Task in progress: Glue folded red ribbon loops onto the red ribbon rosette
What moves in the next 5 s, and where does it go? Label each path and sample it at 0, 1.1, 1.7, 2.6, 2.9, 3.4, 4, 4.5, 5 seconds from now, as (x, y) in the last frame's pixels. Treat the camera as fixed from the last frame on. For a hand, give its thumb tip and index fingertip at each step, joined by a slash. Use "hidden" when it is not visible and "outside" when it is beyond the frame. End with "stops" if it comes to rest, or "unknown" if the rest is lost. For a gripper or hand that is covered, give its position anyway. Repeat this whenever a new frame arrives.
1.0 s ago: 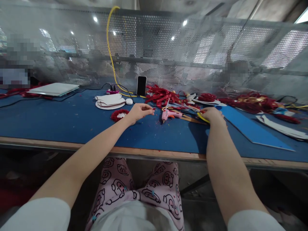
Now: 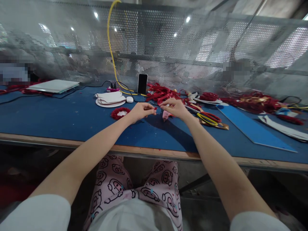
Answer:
pink hot glue gun: (167, 114) (167, 114) (167, 114) (167, 114) (167, 114) (167, 114) (167, 113) (168, 101) (168, 99)
left hand: (157, 111)/(155, 111) (156, 108)/(156, 111) (155, 109)/(155, 109) (156, 111)/(155, 112) (155, 111)/(154, 113) (155, 111)/(153, 112) (153, 111)/(152, 114) (151, 112)/(151, 114) (152, 113)/(151, 116)
right hand: (162, 107)/(161, 106) (156, 109)/(155, 110) (157, 108)/(156, 109) (156, 111)/(156, 111) (157, 111)/(156, 111) (157, 108)/(156, 109) (175, 117)/(177, 116) (168, 112)/(173, 105) (168, 105)/(173, 101)

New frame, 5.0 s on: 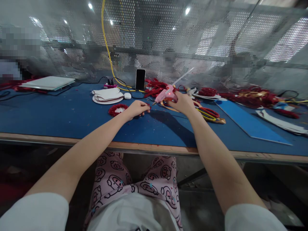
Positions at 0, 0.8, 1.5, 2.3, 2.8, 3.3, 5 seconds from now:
pink hot glue gun: (166, 94) (165, 95) (165, 95) (165, 95) (165, 107) (168, 108) (168, 108)
small red ribbon loop: (150, 108) (150, 109) (150, 108) (150, 109) (154, 102) (155, 101) (152, 103)
left hand: (150, 109)/(149, 113) (151, 109)/(150, 113) (151, 110)/(150, 112) (151, 108)/(150, 111) (154, 104)/(154, 104) (153, 102)/(155, 101) unknown
right hand: (167, 101)/(172, 97) (167, 102)/(171, 97) (168, 102)/(171, 98) (168, 102)/(172, 97) (166, 109)/(168, 106) (156, 102)/(155, 103) (150, 104)/(151, 106)

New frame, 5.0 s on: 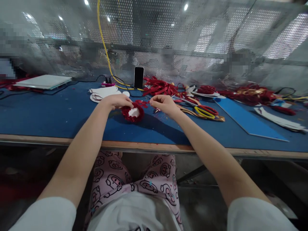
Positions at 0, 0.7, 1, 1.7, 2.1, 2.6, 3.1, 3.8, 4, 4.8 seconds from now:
pink hot glue gun: (158, 109) (158, 109) (158, 109) (158, 109) (158, 109) (158, 109) (164, 106) (165, 93) (166, 90) (159, 101)
red ribbon rosette with white center: hidden (140, 119) (140, 119) (140, 120) (140, 120) (139, 121) (117, 114) (115, 113) stops
small red ribbon loop: (150, 101) (142, 111) (141, 111) (141, 112) (141, 112) hidden hidden hidden hidden hidden
small red ribbon loop: hidden hidden hidden hidden hidden hidden hidden hidden (139, 104) (148, 116)
right hand: (149, 103)/(150, 104) (145, 115)/(143, 116) (144, 115)/(142, 116) (144, 115)/(140, 116) (142, 115)/(140, 118) (154, 101)/(155, 102) (166, 112)/(168, 111) (165, 99)/(170, 93) (166, 97)/(172, 91) (163, 108)/(164, 104)

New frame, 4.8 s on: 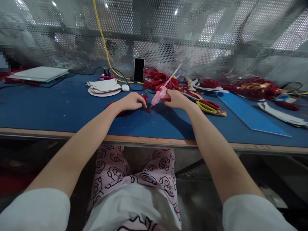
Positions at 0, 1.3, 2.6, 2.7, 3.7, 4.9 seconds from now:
pink hot glue gun: (160, 95) (158, 96) (159, 93) (162, 89) (165, 101) (163, 105)
small red ribbon loop: (148, 110) (149, 111) (148, 111) (148, 111) (150, 108) (151, 96)
left hand: (139, 106)/(146, 109) (139, 108)/(147, 113) (140, 108)/(147, 113) (141, 108)/(147, 111) (148, 107)/(148, 109) (150, 96)/(148, 97)
right hand: (165, 102)/(165, 98) (164, 102)/(164, 98) (164, 96)/(161, 90) (165, 95)/(165, 90) (167, 102)/(168, 103) (153, 97)/(152, 96)

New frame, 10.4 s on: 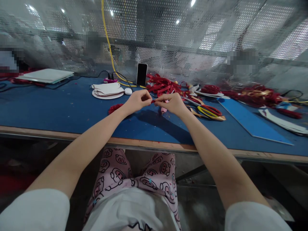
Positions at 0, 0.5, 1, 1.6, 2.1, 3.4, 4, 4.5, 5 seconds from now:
small red ribbon loop: (153, 101) (154, 98) (154, 99) (154, 102) (153, 106) (152, 106) (151, 107) (150, 98) (151, 96)
left hand: (151, 101)/(149, 101) (153, 100)/(153, 98) (155, 101)/(153, 99) (153, 103)/(153, 103) (151, 107)/(153, 108) (150, 109)/(151, 108) (149, 110)/(149, 111) (148, 99)/(150, 101) (151, 98)/(151, 97)
right hand: (154, 104)/(154, 102) (156, 100)/(155, 99) (157, 102)/(155, 101) (157, 104)/(154, 104) (156, 107)/(153, 107) (153, 107)/(153, 107) (152, 109)/(151, 109) (156, 102)/(156, 103) (157, 101)/(157, 102)

